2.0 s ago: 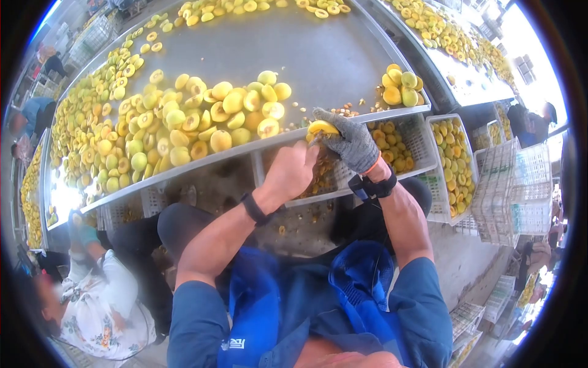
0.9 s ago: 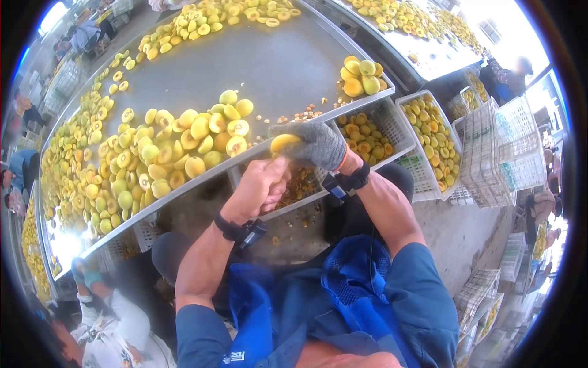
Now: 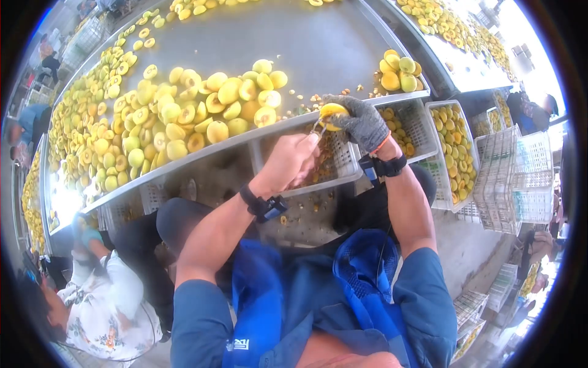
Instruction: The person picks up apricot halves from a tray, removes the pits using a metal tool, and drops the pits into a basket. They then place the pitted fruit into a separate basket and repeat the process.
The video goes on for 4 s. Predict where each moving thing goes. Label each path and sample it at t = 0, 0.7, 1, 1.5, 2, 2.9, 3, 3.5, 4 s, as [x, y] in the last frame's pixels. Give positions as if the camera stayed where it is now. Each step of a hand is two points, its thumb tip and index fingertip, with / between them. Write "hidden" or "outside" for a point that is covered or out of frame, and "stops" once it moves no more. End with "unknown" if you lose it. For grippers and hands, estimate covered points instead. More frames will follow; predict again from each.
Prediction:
metal pitting tool with wooden handle: [316, 130] [301, 136] [281, 122] [189, 81] [219, 95] [290, 116] [289, 115] [296, 119] [300, 126]
yellow apricot half: [334, 115] [350, 121] hidden hidden hidden hidden hidden hidden hidden
yellow apricot half: [265, 117] [265, 117] [265, 117] [261, 116] [274, 99] [300, 99] [301, 99] [307, 100] [315, 109]
left hand: [315, 137]/[314, 158] [303, 143]/[296, 158] [283, 123]/[284, 141] [189, 87]/[205, 103] [219, 102]/[232, 120] [299, 121]/[288, 131] [300, 120]/[289, 131] [301, 126]/[290, 132] [308, 129]/[302, 147]
right hand: [329, 120]/[326, 108] [348, 118]/[350, 107] [390, 118]/[397, 109] [266, 113]/[257, 105] [269, 101]/[268, 84] [301, 105]/[308, 77] [301, 106]/[308, 78] [306, 107]/[306, 79] [319, 114]/[308, 89]

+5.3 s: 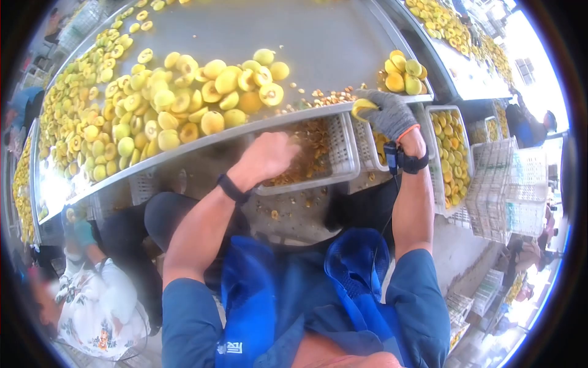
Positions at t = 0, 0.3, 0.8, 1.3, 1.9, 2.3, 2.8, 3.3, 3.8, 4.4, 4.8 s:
metal pitting tool with wooden handle: [296, 140] [296, 130] [309, 145] [251, 105] [275, 111] [260, 94] [289, 108] [294, 113] [305, 123] [308, 127] [307, 141]
yellow apricot half: [364, 109] [406, 132] hidden hidden hidden hidden hidden hidden hidden hidden hidden
yellow apricot half: [271, 94] [271, 94] [267, 96] [275, 96] [292, 109] [299, 94] [299, 93] [302, 100] [312, 104] [314, 108] [314, 114]
left hand: [299, 146]/[283, 149] [299, 140]/[284, 143] [315, 157]/[298, 155] [270, 118]/[261, 107] [296, 124]/[289, 104] [274, 101]/[275, 108] [293, 117]/[293, 126] [302, 121]/[294, 128] [306, 123]/[310, 144] [313, 128]/[313, 150] [308, 129]/[312, 155]
right hand: [363, 111]/[361, 95] [403, 115]/[412, 104] [268, 97]/[264, 86] [278, 106]/[273, 88] [301, 121]/[290, 92] [299, 100]/[299, 79] [301, 103]/[312, 75] [307, 109]/[309, 77] [318, 108]/[315, 80] [315, 117]/[313, 86] [317, 124]/[311, 96]

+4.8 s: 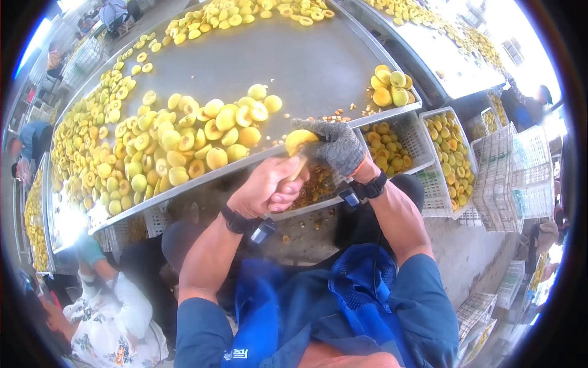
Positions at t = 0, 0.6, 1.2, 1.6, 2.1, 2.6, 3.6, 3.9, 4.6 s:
metal pitting tool with wooden handle: [297, 167] [292, 171] [289, 164] [285, 163] [263, 158] [262, 145] [260, 139] [244, 141] [271, 144]
yellow apricot half: [301, 142] [304, 145] [388, 129] hidden hidden hidden hidden hidden hidden
yellow apricot half: [272, 104] [272, 104] [272, 104] [272, 104] [271, 106] [282, 117] hidden hidden hidden
greenish-yellow apricot half: [257, 92] [257, 92] [257, 92] [257, 92] [257, 92] [257, 92] [256, 93] [270, 87] [295, 123]
left hand: [296, 157]/[304, 179] [289, 165]/[300, 188] [298, 168]/[279, 173] [290, 171]/[274, 171] [268, 168]/[254, 169] [269, 149]/[269, 167] [266, 144]/[266, 158] [251, 143]/[253, 161] [276, 149]/[275, 164]
right hand: [305, 150]/[297, 126] [310, 147]/[301, 133] [389, 133]/[393, 119] [332, 120]/[329, 104] [274, 109]/[264, 95] [288, 129]/[280, 103] [254, 95]/[242, 90] [267, 98]/[258, 84] [289, 129]/[286, 109]

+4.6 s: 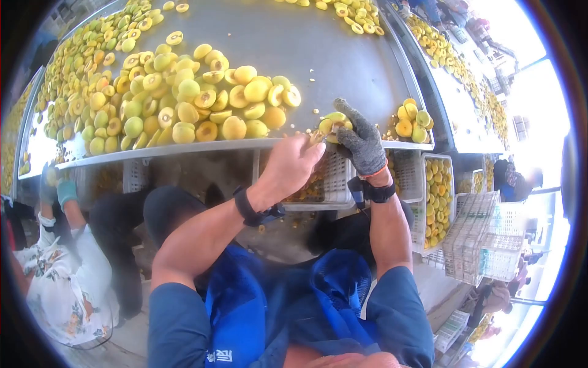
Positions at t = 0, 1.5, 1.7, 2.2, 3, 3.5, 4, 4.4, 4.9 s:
metal pitting tool with wooden handle: [316, 138] [334, 155] [335, 157] [338, 159] [344, 160] [338, 178] [336, 173] [319, 161] [310, 146]
greenish-yellow apricot half: [335, 124] [340, 142] [342, 144] [343, 145] [344, 145] [344, 156] [361, 145] [407, 161] hidden
left hand: [320, 145]/[312, 159] [339, 161]/[328, 181] [338, 165]/[326, 180] [342, 162]/[335, 183] [345, 161]/[337, 186] [344, 168]/[334, 193] [341, 175]/[334, 199] [327, 169]/[308, 170] [318, 155]/[298, 159]
right hand: [337, 130]/[336, 109] [342, 153]/[339, 123] [345, 153]/[340, 126] [347, 151]/[343, 128] [347, 153]/[348, 126] [348, 164]/[345, 143] [364, 152]/[362, 133] [408, 163]/[417, 150] [291, 102]/[291, 81]

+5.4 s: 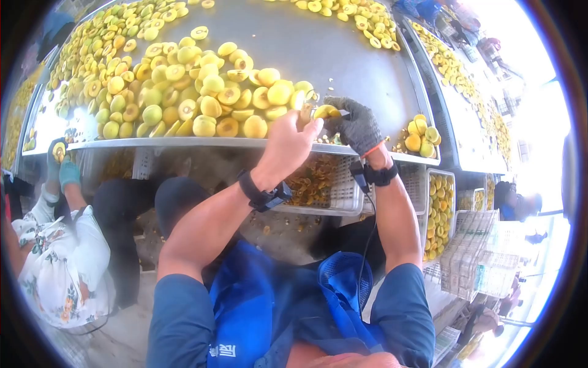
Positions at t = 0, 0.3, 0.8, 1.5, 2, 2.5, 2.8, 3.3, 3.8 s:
metal pitting tool with wooden handle: [307, 110] [325, 125] [335, 134] [350, 147] [352, 148] [359, 162] [358, 179] [358, 175] [349, 163]
yellow apricot half: [326, 113] [340, 129] [344, 138] [359, 131] [359, 138] [357, 149] [360, 159] [366, 151] [404, 191]
left hand: [319, 121]/[311, 129] [341, 133]/[336, 133] [348, 144]/[336, 140] [348, 152]/[337, 167] [358, 155]/[345, 163] [359, 166]/[353, 185] [362, 170]/[354, 194] [356, 167]/[352, 196] [354, 171]/[339, 171]
right hand: [327, 118]/[325, 105] [347, 132]/[342, 117] [346, 148]/[341, 128] [357, 137]/[365, 118] [359, 146]/[372, 122] [360, 156]/[362, 130] [366, 165]/[363, 141] [373, 162]/[370, 137] [423, 166]/[422, 154]

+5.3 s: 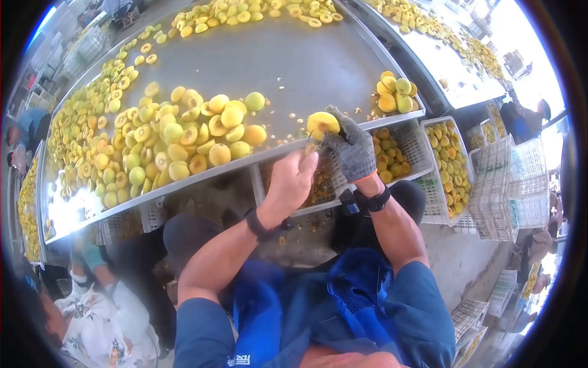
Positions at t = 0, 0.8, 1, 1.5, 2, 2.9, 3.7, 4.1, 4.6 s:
metal pitting tool with wooden handle: [311, 147] [314, 142] [316, 145] [318, 143] [322, 152] [308, 170] [305, 166] [313, 166] [277, 149]
yellow apricot half: [322, 124] [321, 127] [322, 129] [322, 130] [322, 138] [342, 137] [364, 140] hidden hidden
left hand: [314, 156]/[310, 169] [318, 151]/[314, 155] [320, 150]/[317, 156] [315, 149]/[318, 170] [321, 155]/[321, 177] [313, 173]/[296, 178] [305, 174]/[291, 174] [316, 174]/[303, 171] [284, 159]/[273, 155]
right hand: [328, 135]/[330, 109] [325, 139]/[329, 116] [328, 139]/[332, 115] [327, 137]/[327, 115] [326, 142]/[323, 122] [347, 142]/[342, 126] [370, 144]/[368, 128] [351, 118]/[345, 108] [251, 107]/[243, 91]

